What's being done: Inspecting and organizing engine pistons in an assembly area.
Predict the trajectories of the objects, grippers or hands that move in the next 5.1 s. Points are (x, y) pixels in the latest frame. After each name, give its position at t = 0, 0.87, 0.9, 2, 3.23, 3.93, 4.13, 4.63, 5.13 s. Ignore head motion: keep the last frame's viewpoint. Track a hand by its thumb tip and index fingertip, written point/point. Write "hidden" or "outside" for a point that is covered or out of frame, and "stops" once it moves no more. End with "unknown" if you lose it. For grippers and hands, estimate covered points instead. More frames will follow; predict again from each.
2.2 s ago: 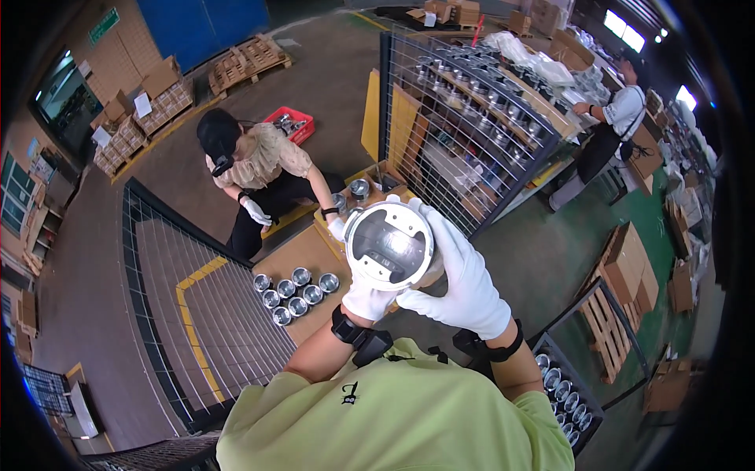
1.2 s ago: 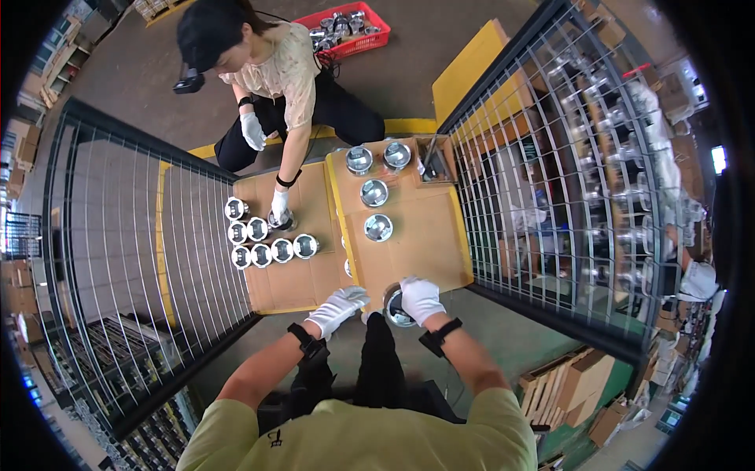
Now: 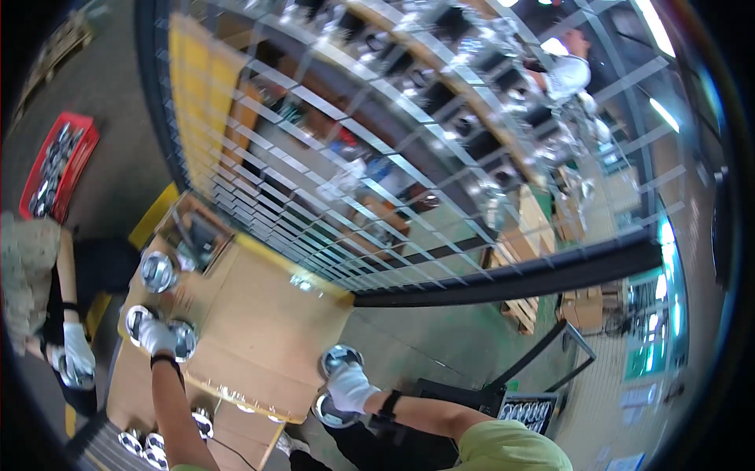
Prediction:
silver engine piston: (334, 409) outside outside outside outside stops
silver engine piston: (342, 361) outside outside outside outside stops
silver engine piston: (142, 323) (200, 434) (204, 440) outside outside outside outside outside outside
silver engine piston: (179, 341) outside outside outside outside outside outside outside outside
left hand: (152, 318)/(145, 308) (211, 451)/(200, 438) (216, 457)/(203, 442) outside outside outside outside outside outside
right hand: (340, 388)/(347, 380) outside outside outside outside outside outside outside outside

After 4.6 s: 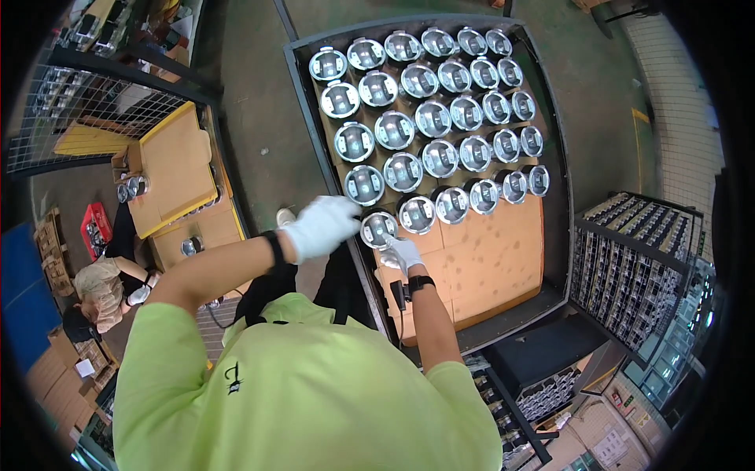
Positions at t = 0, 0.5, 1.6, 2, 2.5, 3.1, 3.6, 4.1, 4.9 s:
left hand: (343, 232)/(354, 225) (189, 242)/(193, 231) (80, 48)/(108, 32) (92, 19)/(120, 7) outside (83, 25)/(98, 13) unknown
right hand: (386, 240)/(386, 241) (395, 226)/(399, 221) outside outside unknown

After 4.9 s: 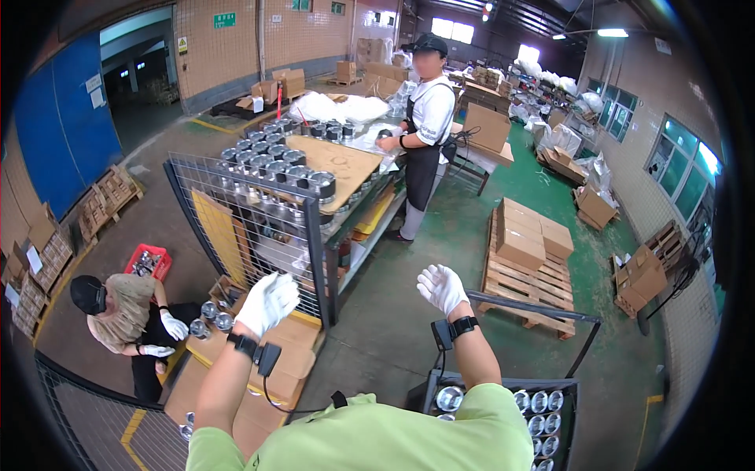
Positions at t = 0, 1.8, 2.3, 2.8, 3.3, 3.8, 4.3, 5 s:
silver engine piston: hidden (227, 405) (227, 405) (227, 405) (227, 405) (235, 403) (206, 389) (177, 339)
left hand: (272, 275)/(289, 277) (227, 451)/(229, 452) (218, 460)/(222, 461) (233, 449)/(241, 452) (246, 463)/(254, 463) (242, 470)/(247, 469) (224, 413)/(219, 399) (175, 359)/(165, 335)
right hand: (440, 266)/(428, 266) (299, 311)/(289, 319) (243, 318)/(240, 325) (230, 357)/(233, 363) (240, 407)/(243, 407) (240, 412)/(244, 410) (215, 377)/(217, 383) (220, 306)/(207, 308)

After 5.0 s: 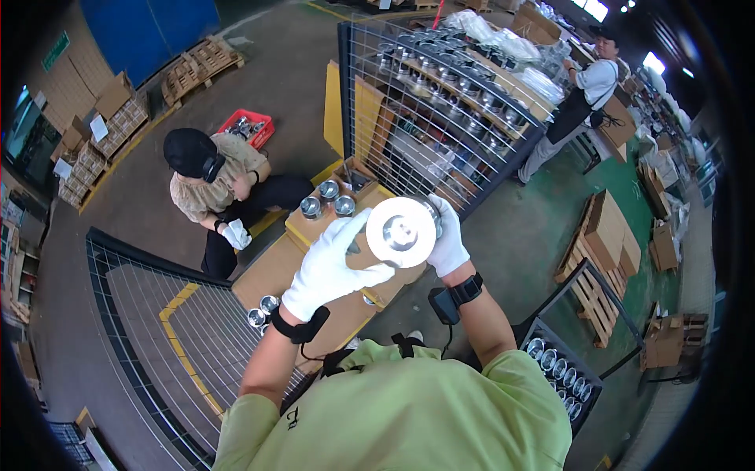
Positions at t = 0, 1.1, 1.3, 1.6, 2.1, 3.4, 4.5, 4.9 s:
silver engine piston: (402, 231) (543, 265) (530, 244) (514, 238) (523, 243) (525, 252) (395, 245) (371, 238)
left hand: (374, 253)/(365, 220) (454, 241)/(520, 252) (451, 236)/(506, 229) (458, 253)/(484, 212) (483, 276)/(477, 205) (495, 291)/(482, 213) (373, 281)/(345, 208) (380, 260)/(360, 227)
right hand: (432, 198)/(416, 197) (571, 217)/(545, 241) (546, 205)/(530, 222) (539, 222)/(532, 208) (544, 233)/(533, 207) (535, 245)/(529, 201) (434, 237)/(419, 196) (400, 251)/(394, 250)

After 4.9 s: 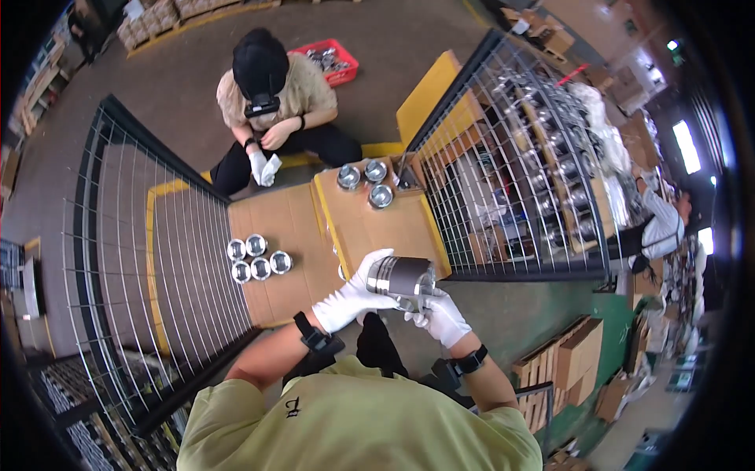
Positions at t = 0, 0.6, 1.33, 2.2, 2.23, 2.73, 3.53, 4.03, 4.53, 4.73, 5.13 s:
silver engine piston: (401, 280) (353, 224) (353, 218) (326, 287) (322, 291) (292, 308) hidden hidden outside outside outside
silver engine piston: (348, 177) (348, 177) (344, 187) (308, 253) (305, 258) (273, 272) hidden hidden outside outside outside
silver engine piston: (375, 171) (375, 171) (374, 172) (375, 174) (376, 174) (392, 238) outside outside outside outside outside
silver engine piston: (380, 195) (380, 195) (376, 203) (376, 201) (376, 201) (374, 267) outside outside outside outside outside
left hand: (396, 304)/(395, 254) (346, 216)/(342, 205) (351, 213)/(350, 208) (317, 272)/(308, 262) (313, 279)/(303, 270) (283, 298)/(273, 288) (370, 289)/(375, 276) (401, 383)/(413, 368) outside outside outside
right hand: (415, 295)/(410, 289) (363, 221)/(363, 220) (370, 192)/(368, 184) (369, 186)/(368, 186) (369, 185)/(368, 186) (373, 259)/(378, 251) outside outside outside outside outside

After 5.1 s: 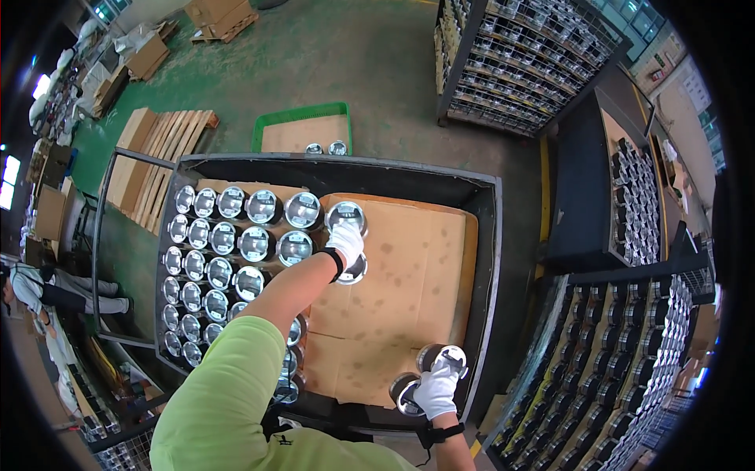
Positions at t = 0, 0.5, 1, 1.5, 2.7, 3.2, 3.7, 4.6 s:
silver engine piston: (350, 267) (341, 262) (339, 258) (334, 252) stops
silver engine piston: (444, 361) (426, 268) (385, 213) (383, 214) (367, 229) stops
silver engine piston: (408, 394) (403, 314) (373, 257) (372, 258) (365, 271) stops
left hand: (350, 243)/(347, 235) (347, 232)/(342, 226) (350, 231)/(346, 223) (306, 313)/(325, 295) (225, 450)/(225, 442) outside outside outside
right hand: (420, 384)/(428, 375) (411, 299)/(420, 282) (379, 236)/(383, 222) (374, 235)/(378, 223) (274, 376)/(277, 360) (161, 410)/(160, 400) (118, 405)/(120, 404) (93, 411)/(90, 401)

